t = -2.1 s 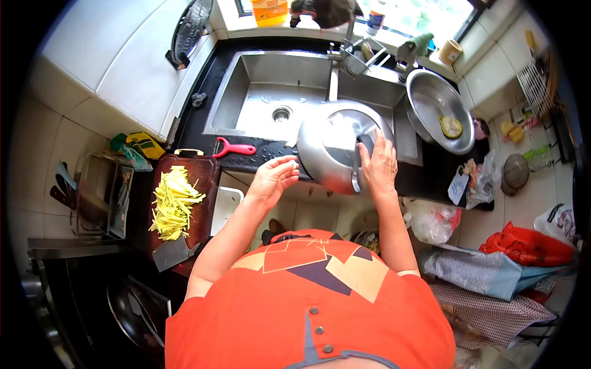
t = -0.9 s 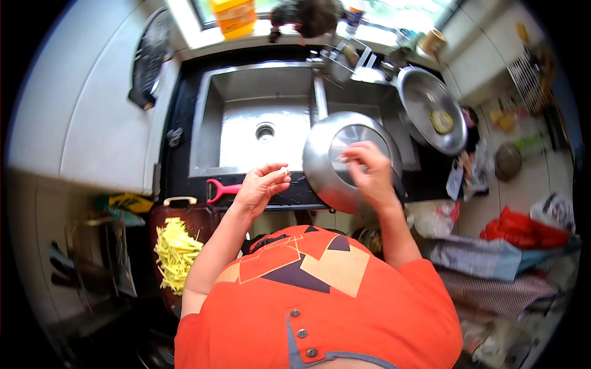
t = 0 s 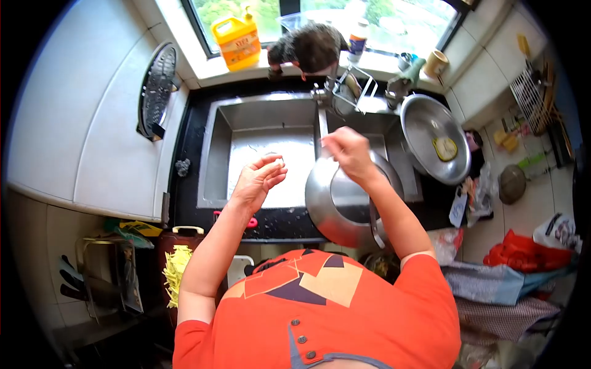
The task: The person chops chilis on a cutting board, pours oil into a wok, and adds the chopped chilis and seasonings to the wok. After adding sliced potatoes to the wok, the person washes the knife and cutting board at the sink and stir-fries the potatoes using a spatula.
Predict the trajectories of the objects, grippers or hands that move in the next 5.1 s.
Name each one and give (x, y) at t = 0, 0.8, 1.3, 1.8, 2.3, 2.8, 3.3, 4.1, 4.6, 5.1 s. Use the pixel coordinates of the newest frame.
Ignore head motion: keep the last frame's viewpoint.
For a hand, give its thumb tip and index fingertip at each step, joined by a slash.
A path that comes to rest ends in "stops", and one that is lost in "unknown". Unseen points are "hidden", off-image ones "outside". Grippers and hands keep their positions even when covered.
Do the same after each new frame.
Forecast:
peeled garlic clove: (283, 166) (279, 89) hidden hidden hidden (203, 329) (209, 361) (206, 340) hidden hidden
cleaver with black handle: (195, 326) (195, 326) (195, 326) (195, 326) (195, 326) (195, 326) (189, 327) (199, 336) stops
left hand: (278, 163)/(280, 157) (278, 87)/(277, 87) (281, 80)/(282, 80) (258, 109)/(257, 106) (239, 179)/(237, 174) (206, 328)/(203, 326) (209, 360)/(208, 358) (205, 339)/(205, 341) (204, 338)/(213, 340) (205, 337)/(210, 339)
right hand: (327, 146)/(326, 145) (309, 89)/(312, 95) (302, 90)/(308, 89) (281, 92)/(283, 95) (296, 110)/(300, 105) (224, 300)/(215, 298) (210, 332)/(196, 326) (213, 342)/(210, 337) (219, 339)/(218, 335) (217, 335)/(217, 331)

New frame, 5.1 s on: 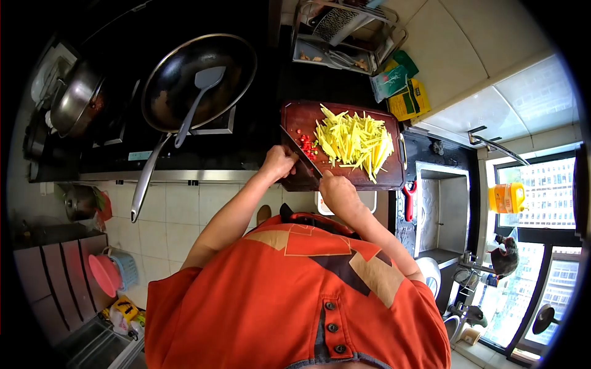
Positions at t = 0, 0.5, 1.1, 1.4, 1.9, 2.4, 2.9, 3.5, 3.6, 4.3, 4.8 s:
cleaver with black handle: (301, 151) (306, 153) (314, 150) (321, 148) (322, 152) (313, 161) (312, 160) (314, 162) (314, 163) (321, 171) (321, 177)
left hand: (297, 154)/(294, 161) (296, 157)/(295, 161) (297, 159)/(296, 162) (282, 153)/(284, 154) (297, 157)/(297, 151) (295, 158)/(293, 156) (292, 157)/(290, 157) (294, 157)/(292, 157) (294, 157)/(293, 156) (265, 151)/(265, 149) (305, 154)/(299, 151)
right hand: (324, 182)/(328, 183) (325, 180)/(332, 184) (334, 181)/(339, 184) (343, 182)/(347, 178) (342, 187)/(345, 186) (332, 193)/(337, 194) (331, 192)/(336, 192) (335, 193)/(339, 195) (334, 193)/(338, 195) (351, 200)/(352, 180) (353, 201)/(352, 180)

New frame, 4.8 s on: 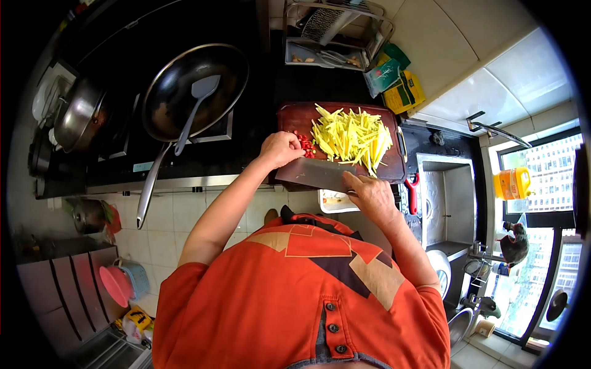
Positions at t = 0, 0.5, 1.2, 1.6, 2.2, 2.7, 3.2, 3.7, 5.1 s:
cleaver with black handle: (316, 173) (342, 150) (394, 130) (391, 129) (375, 134) stops
gray spatula: (199, 101) (199, 101) (199, 101) (199, 101) (199, 101) (190, 98) (172, 122) (232, 82) (164, 147)
black wok with steel handle: (196, 93) (196, 93) (196, 93) (196, 93) (196, 93) (179, 95) (176, 94) (184, 93) (184, 93)
left hand: (302, 153)/(296, 151) (291, 137)/(290, 136) (312, 163)/(312, 158) (288, 173)/(288, 169) (169, 192)/(181, 193) (137, 192)/(155, 184) (135, 190)/(151, 181) (151, 189)/(170, 188) (169, 171)/(179, 167)
right hand: (352, 196)/(348, 175) (363, 184)/(367, 174) (393, 152)/(398, 149) (394, 155)/(397, 151) (191, 169)/(192, 148) (167, 124)/(167, 114) (166, 127)/(170, 121) (279, 119)/(281, 114) outside

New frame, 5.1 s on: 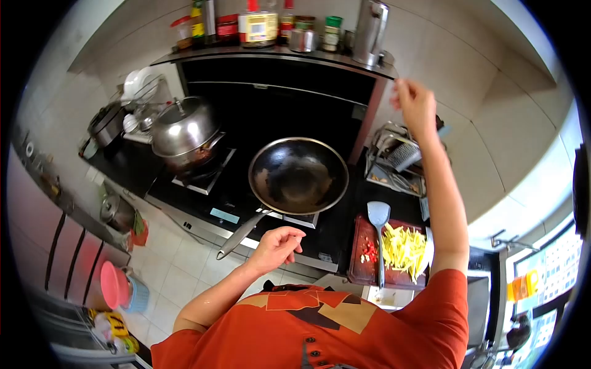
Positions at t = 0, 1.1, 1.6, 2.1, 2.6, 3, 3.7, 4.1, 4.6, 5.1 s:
steel oil pot with long spout: (370, 32) (427, 141) (388, 196) (349, 194) (334, 199) (325, 195) (297, 148) (338, 147) (355, 171) (346, 179)
left hand: (299, 238)/(305, 237) (311, 223)/(314, 214) (288, 220)/(291, 212) (249, 220)/(251, 214) (249, 220)/(253, 213) (250, 222)/(254, 214) (249, 220)/(252, 211) (253, 215)/(256, 208) (261, 216)/(264, 207) (256, 220)/(259, 212)
right hand: (398, 83)/(396, 87) (469, 136)/(462, 148) (414, 187)/(413, 197) (361, 176)/(370, 188) (340, 174)/(352, 186) (331, 170)/(346, 182) (296, 121)/(310, 131) (339, 120)/(352, 131) (366, 148)/(377, 163) (358, 154)/(367, 168)

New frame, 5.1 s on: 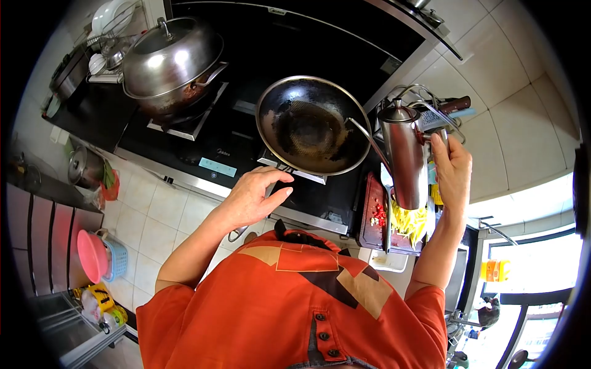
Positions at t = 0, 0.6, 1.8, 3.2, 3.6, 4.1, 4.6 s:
steel oil pot with long spout: (404, 155) (382, 145) (352, 129) (359, 133) (330, 105) (386, 124) (400, 174)
left hand: (289, 193)/(291, 181) (277, 194)/(279, 182) (273, 184)/(273, 174) (280, 192)/(282, 179) (273, 189)/(274, 176) (282, 188)/(284, 176) (293, 190)/(295, 178)
right hand: (434, 136)/(435, 153) (403, 122)/(410, 132) (366, 102)/(375, 114) (373, 106)/(381, 119) (341, 77)/(350, 90) (400, 103)/(405, 113) (425, 159)/(427, 171)

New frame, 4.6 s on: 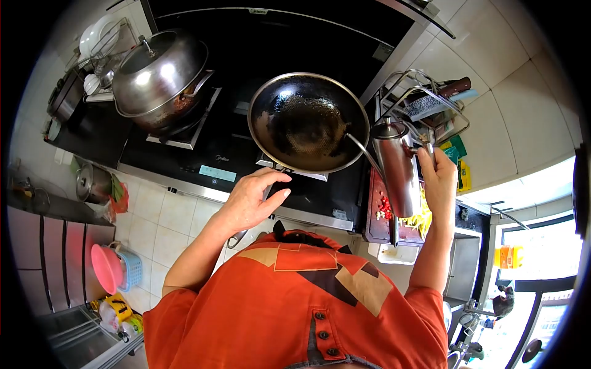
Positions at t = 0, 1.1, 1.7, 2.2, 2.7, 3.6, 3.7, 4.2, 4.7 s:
steel oil pot with long spout: (397, 168) (325, 129) (378, 128) (384, 143) (392, 166) (422, 151) (424, 147) (464, 127) outside
left hand: (285, 193)/(287, 181) (271, 199)/(273, 186) (278, 196)/(279, 184) (288, 198)/(288, 185) (290, 196)/(290, 184) (289, 195)/(288, 183) (288, 194)/(288, 181) (297, 191)/(297, 178) (307, 183)/(308, 168)
right hand: (422, 149)/(427, 162) (337, 95)/(351, 107) (395, 101)/(404, 115) (406, 122)/(411, 135) (419, 151)/(420, 162) (451, 145)/(445, 158) (456, 146)/(449, 156) (509, 152)/(495, 160) unknown

